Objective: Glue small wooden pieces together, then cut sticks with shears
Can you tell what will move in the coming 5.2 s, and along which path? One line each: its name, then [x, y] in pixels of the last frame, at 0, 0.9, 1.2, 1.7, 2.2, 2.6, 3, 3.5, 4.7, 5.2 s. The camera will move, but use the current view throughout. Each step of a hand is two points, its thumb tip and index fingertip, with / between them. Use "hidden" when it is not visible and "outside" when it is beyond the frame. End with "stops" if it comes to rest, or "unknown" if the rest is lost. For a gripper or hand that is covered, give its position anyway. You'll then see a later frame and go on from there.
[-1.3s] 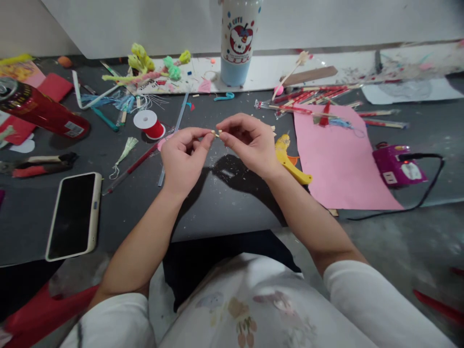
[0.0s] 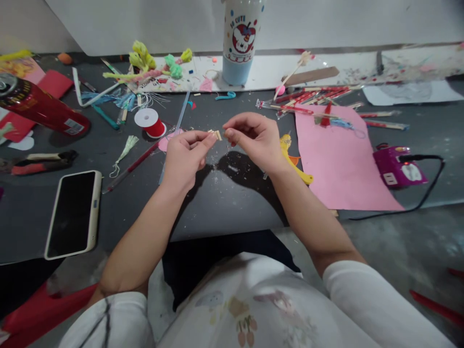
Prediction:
small glued wooden block: [217, 135] [218, 136] [218, 136] [220, 137] [226, 143] [226, 139] [225, 136] [222, 136] stops
left hand: [219, 133]/[215, 140] [224, 133]/[214, 141] [224, 131]/[214, 143] [222, 137]/[218, 139] [228, 144]/[223, 143] [230, 144]/[225, 144] [229, 144]/[222, 140] [223, 141]/[219, 137] [222, 144]/[222, 138] [220, 146]/[220, 140]
right hand: [223, 132]/[222, 129] [218, 144]/[217, 133] [218, 143]/[217, 135] [225, 143]/[218, 134] [228, 149]/[222, 142] [227, 144]/[225, 139] [225, 139]/[224, 136] [222, 140]/[222, 134] [225, 144]/[223, 138] [225, 135]/[221, 131]

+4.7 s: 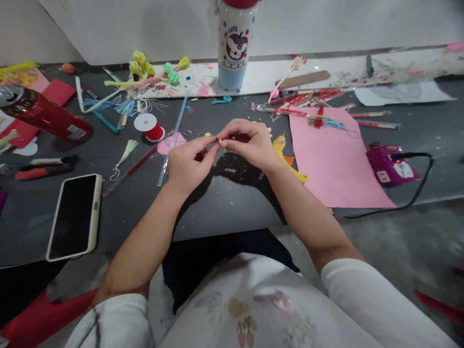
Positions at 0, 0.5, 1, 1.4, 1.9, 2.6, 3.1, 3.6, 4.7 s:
yellow hot glue gun: [283, 158] [283, 158] [283, 158] [281, 161] [290, 153] [271, 130] [265, 135] stops
small glued wooden block: [219, 142] [217, 140] [207, 137] [212, 139] [217, 138] [204, 130] stops
left hand: [218, 146]/[218, 141] [216, 148]/[216, 142] [206, 142]/[206, 139] [211, 145]/[211, 141] [220, 145]/[217, 141] [207, 133]/[204, 130] stops
right hand: [220, 146]/[218, 140] [220, 138]/[216, 134] [247, 120]/[244, 122] [281, 165]/[291, 157] [289, 161]/[296, 160] [268, 140]/[258, 152] [262, 147]/[254, 162] stops

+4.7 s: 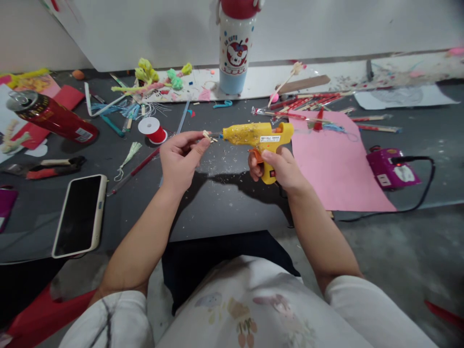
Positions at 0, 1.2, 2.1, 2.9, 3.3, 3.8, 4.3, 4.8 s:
yellow hot glue gun: [260, 138] [287, 156] [288, 163] stops
small glued wooden block: [206, 133] [201, 130] [198, 129] [199, 129] [211, 135] [213, 137] stops
tiny wooden stick piece: hidden [214, 142] [211, 140] [215, 135] [216, 139] [221, 148] [221, 145] [222, 143]
left hand: [209, 137]/[207, 135] [204, 134]/[202, 133] [199, 131]/[198, 130] [202, 133]/[200, 132] [214, 139]/[212, 138] [217, 142]/[213, 140] stops
right hand: [260, 151]/[255, 166] [287, 165]/[295, 153] [218, 136]/[215, 138] [220, 135]/[219, 135] [222, 142]/[218, 140] [223, 150]/[221, 149] [220, 147]/[217, 148] [218, 147]/[221, 141]

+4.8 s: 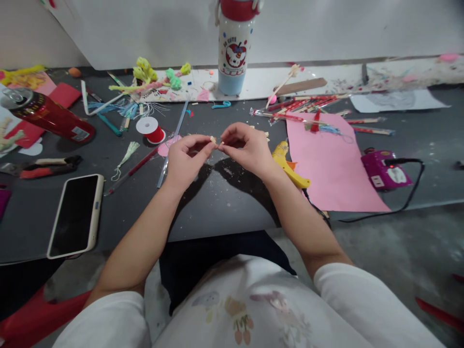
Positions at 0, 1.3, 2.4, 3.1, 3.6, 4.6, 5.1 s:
small glued wooden block: [213, 139] [215, 141] [213, 142] [214, 140] [216, 142] [219, 146] [218, 149]
left hand: [217, 144]/[213, 140] [219, 145]/[215, 141] [218, 146]/[215, 142] [218, 144]/[215, 141] [218, 147]/[216, 142] [215, 150]/[219, 146] [215, 153]/[220, 152]
right hand: [217, 147]/[219, 142] [220, 144]/[219, 137] [221, 145]/[233, 132] [219, 141]/[231, 127] [217, 145]/[233, 130] [219, 150]/[216, 144] [218, 151]/[217, 149]

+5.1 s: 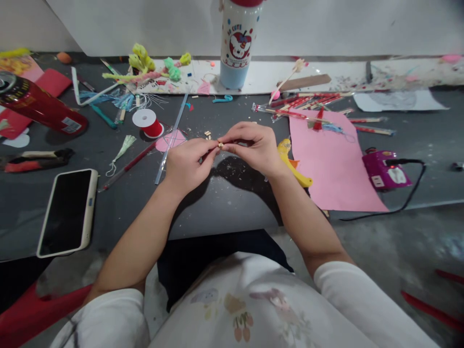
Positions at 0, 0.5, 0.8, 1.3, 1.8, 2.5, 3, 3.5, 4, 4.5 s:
left hand: [217, 149]/[222, 148] [225, 146]/[222, 148] [226, 145]/[221, 150] [225, 147]/[222, 149] [222, 150]/[221, 148] [221, 150]/[222, 150] [217, 150]/[223, 143] [215, 153]/[221, 145] [220, 142]/[220, 145] [223, 144]/[218, 146]
right hand: [221, 147]/[219, 145] [220, 147]/[220, 141] [221, 144]/[222, 142] [221, 146]/[222, 141] [226, 155]/[225, 145] [227, 155]/[225, 147] [225, 147]/[223, 141] [224, 146]/[220, 145] [220, 140]/[219, 139] [223, 143]/[218, 141]

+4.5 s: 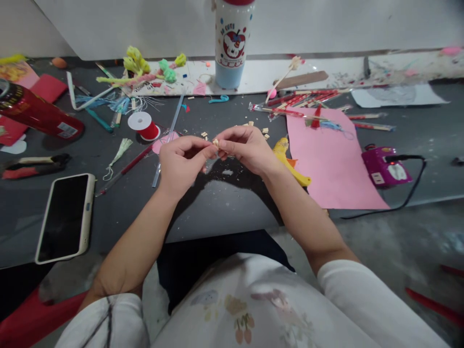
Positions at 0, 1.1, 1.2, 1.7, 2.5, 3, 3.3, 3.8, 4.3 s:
small glued wooden block: [216, 142] [211, 136] [212, 138] [212, 137] [192, 126] [206, 135] [210, 139] [213, 141] [210, 138]
left hand: [219, 146]/[214, 147] [212, 139]/[210, 139] [214, 141]/[210, 136] [214, 140]/[209, 139] [197, 123]/[196, 129] [207, 136]/[209, 139] [212, 141]/[206, 150] [216, 141]/[212, 148] [213, 140]/[210, 142]
right hand: [217, 145]/[214, 143] [212, 144]/[210, 148] [212, 141]/[211, 149] [212, 148]/[214, 152] [258, 104]/[252, 116] [216, 144]/[217, 146] [218, 143]/[211, 139] [219, 141]/[216, 145] [249, 111]/[247, 119]

